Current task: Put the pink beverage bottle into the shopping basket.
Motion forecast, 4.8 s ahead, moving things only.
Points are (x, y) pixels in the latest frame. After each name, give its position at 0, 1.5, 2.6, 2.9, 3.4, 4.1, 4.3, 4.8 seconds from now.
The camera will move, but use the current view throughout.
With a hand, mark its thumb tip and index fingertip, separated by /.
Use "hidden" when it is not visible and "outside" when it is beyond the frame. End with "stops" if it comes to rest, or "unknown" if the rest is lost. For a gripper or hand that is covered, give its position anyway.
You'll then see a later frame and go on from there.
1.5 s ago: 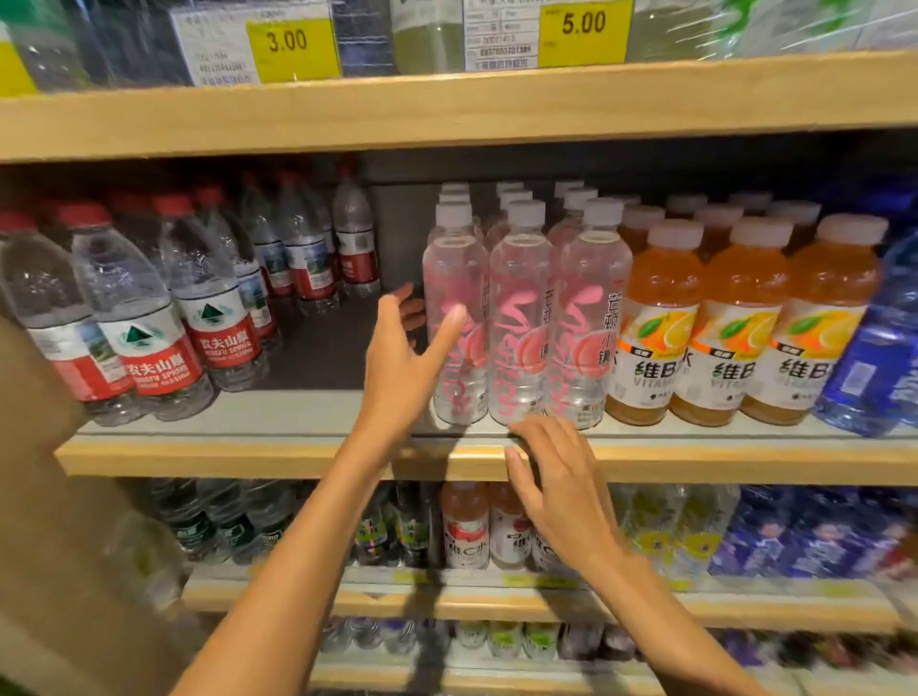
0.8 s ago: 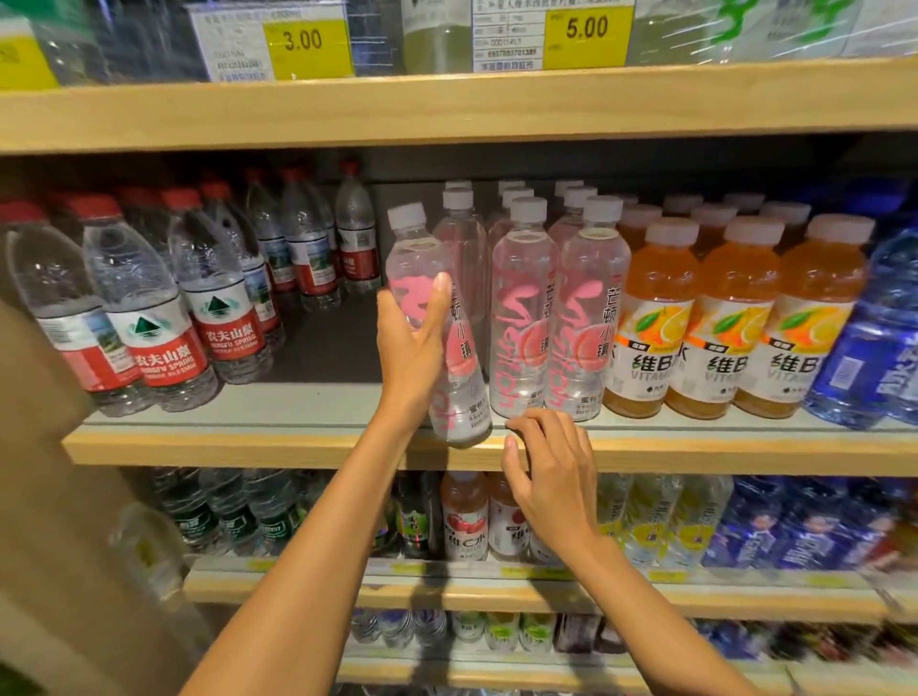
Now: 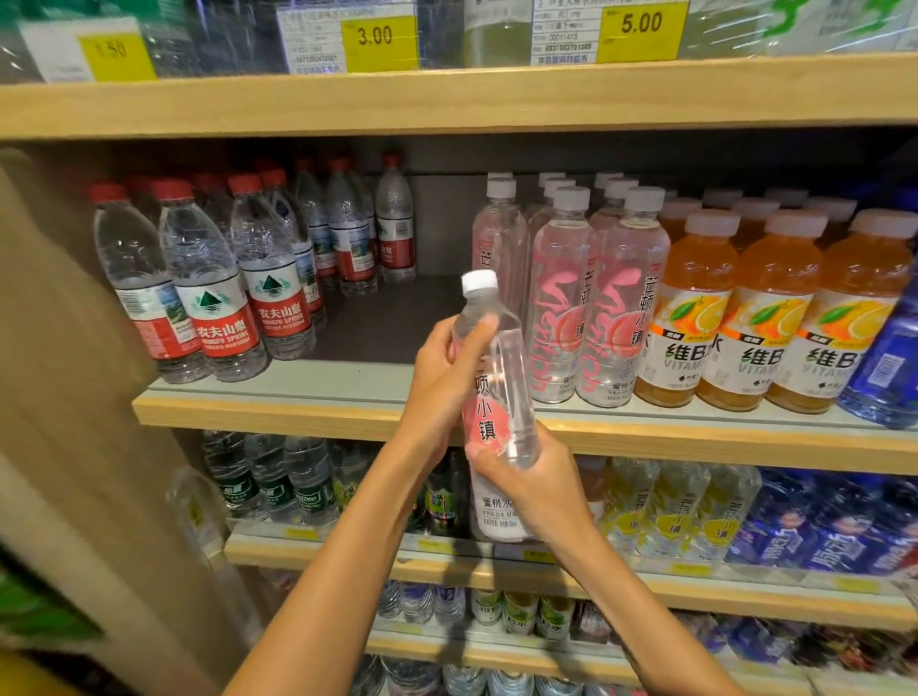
pink beverage bottle: (495, 406) (545, 361) (497, 335) (450, 311) (387, 297) (377, 277) stops
pink beverage bottle: (499, 244) (499, 244) (499, 244) (499, 244) (499, 244) (499, 244) (499, 244) (494, 265)
left hand: (497, 317)/(492, 320) (575, 265)/(537, 265) (503, 280)/(512, 282) (490, 321)/(452, 287) (421, 304)/(381, 292) (390, 343)/(370, 331) (385, 341)/(361, 328) (506, 260)/(476, 248)
right hand: (467, 451)/(474, 433) (505, 430)/(545, 389) (465, 427)/(471, 391) (424, 405)/(440, 364) (451, 415)/(452, 401) (475, 414)/(475, 399) stops

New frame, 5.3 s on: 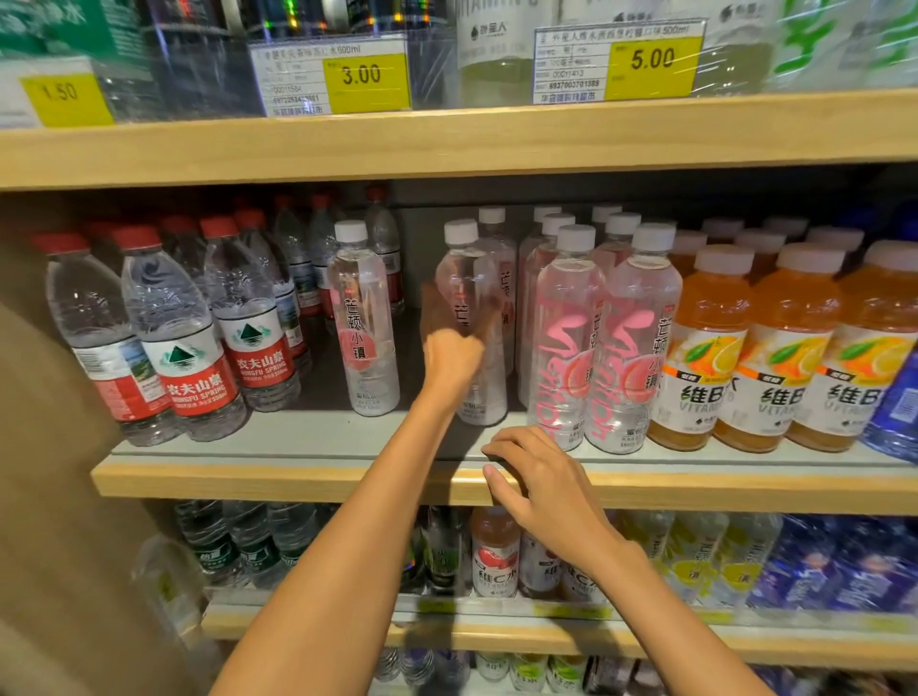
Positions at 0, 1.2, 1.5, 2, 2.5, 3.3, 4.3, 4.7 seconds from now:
pink beverage bottle: (472, 323) (531, 398) (516, 389) (527, 417) (521, 401) (480, 414) (328, 355) (333, 351)
left hand: (470, 337)/(465, 345) (542, 309)/(494, 299) (525, 308)/(505, 310) (514, 288)/(570, 285) (520, 290)/(529, 298) (469, 287)/(497, 295) (374, 354)/(324, 306) (359, 444)/(325, 386)
right hand: (487, 467)/(484, 449) (509, 468)/(538, 427) (502, 471)/(549, 401) (528, 520)/(457, 497) (485, 499)/(500, 453) (458, 538)/(447, 471) (449, 458)/(450, 432) (453, 465)/(454, 442)

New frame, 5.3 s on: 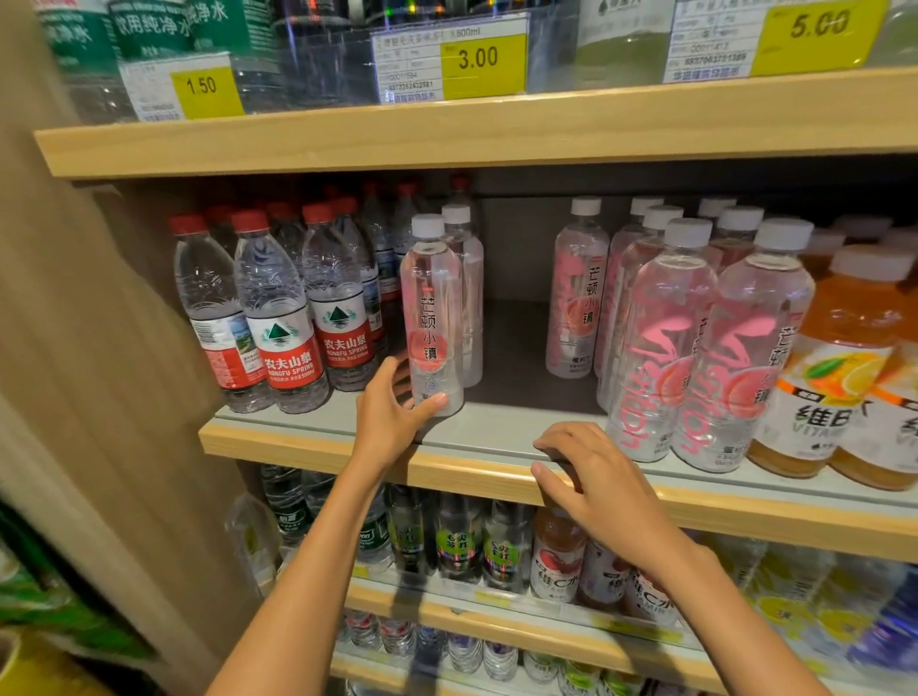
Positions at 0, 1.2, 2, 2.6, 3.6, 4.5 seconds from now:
pink beverage bottle: (577, 290) (562, 298) (600, 380) (628, 374) (632, 415) outside
left hand: (446, 396)/(418, 353) (599, 304)/(552, 297) (614, 345)/(604, 339) (666, 267)/(655, 275) (645, 303)/(659, 301) outside
right hand: (532, 464)/(531, 441) (567, 469)/(562, 447) (574, 484)/(574, 455) (580, 495)/(609, 438) (627, 490)/(570, 455) outside

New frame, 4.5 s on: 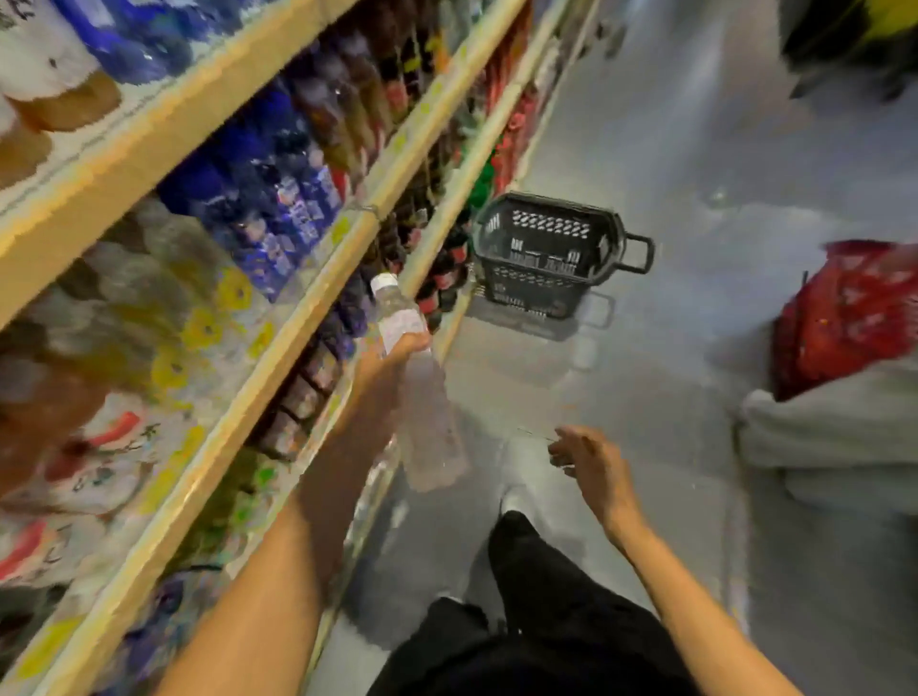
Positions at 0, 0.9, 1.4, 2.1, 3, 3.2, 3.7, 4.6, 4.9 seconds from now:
pink beverage bottle: (417, 387) (552, 194) (571, 137) (568, 239) (577, 265) (584, 241) (584, 241) (584, 241) hidden
left hand: (430, 342)/(432, 346) (566, 165)/(555, 176) (583, 114)/(571, 121) (582, 234)/(569, 230) (582, 262)/(575, 261) (582, 220)/(584, 225) (561, 156)/(571, 168) (529, 203)/(538, 197) (568, 280)/(567, 270)
right hand: (573, 437)/(554, 441) (677, 280)/(666, 281) (664, 190)/(656, 194) (609, 238)/(621, 245) (614, 241)/(623, 244) (628, 225)/(629, 232) (653, 158)/(646, 170) (571, 153)/(571, 163) (561, 202)/(560, 209)

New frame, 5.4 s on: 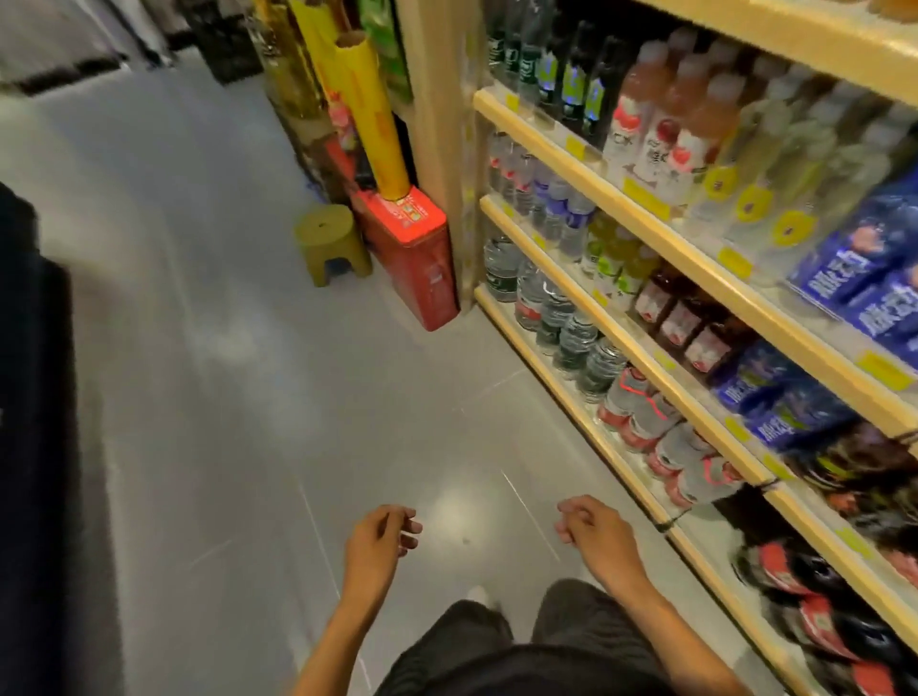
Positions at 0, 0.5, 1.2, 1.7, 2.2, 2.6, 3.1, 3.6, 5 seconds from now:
left hand: (394, 512)/(416, 518) (345, 388)/(363, 387) (400, 186)/(412, 186) outside outside outside outside outside outside
right hand: (570, 513)/(554, 514) (485, 368)/(473, 368) (505, 226)/(497, 223) outside outside outside outside outside outside

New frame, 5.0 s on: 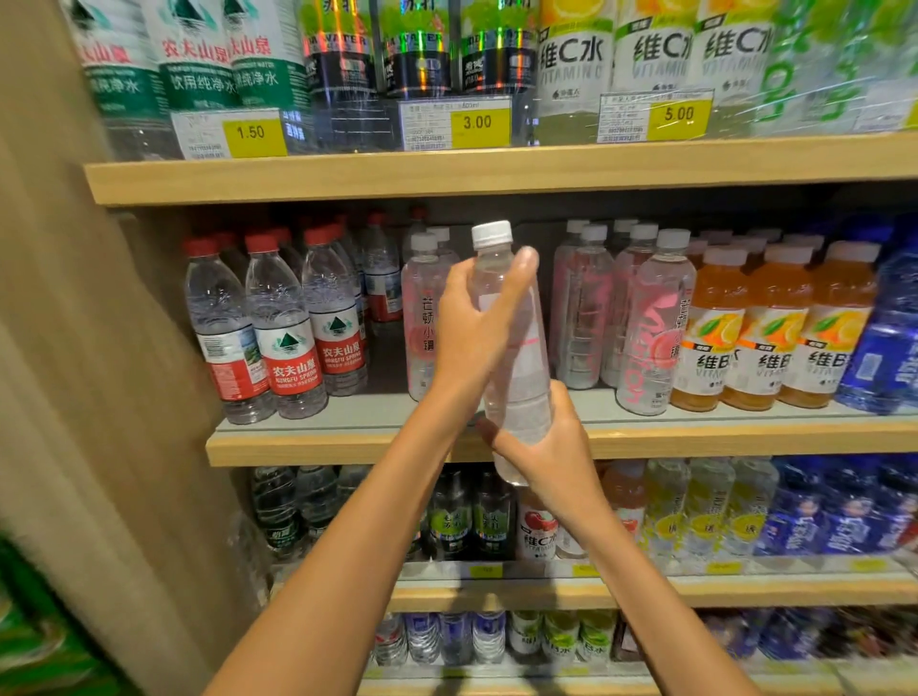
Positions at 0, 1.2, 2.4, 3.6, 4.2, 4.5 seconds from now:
pink beverage bottle: (511, 352) (508, 347) (485, 317) (483, 307) stops
left hand: (524, 256)/(512, 262) (466, 292)/(484, 303) (446, 444)/(442, 420) (498, 443)/(486, 425) (507, 442)/(495, 419) (507, 442)/(495, 419)
right hand: (474, 422)/(508, 385) (472, 408)/(490, 372) (459, 360)/(472, 357) (559, 362)/(610, 345) (536, 349)/(579, 343) (536, 353)/(569, 350)

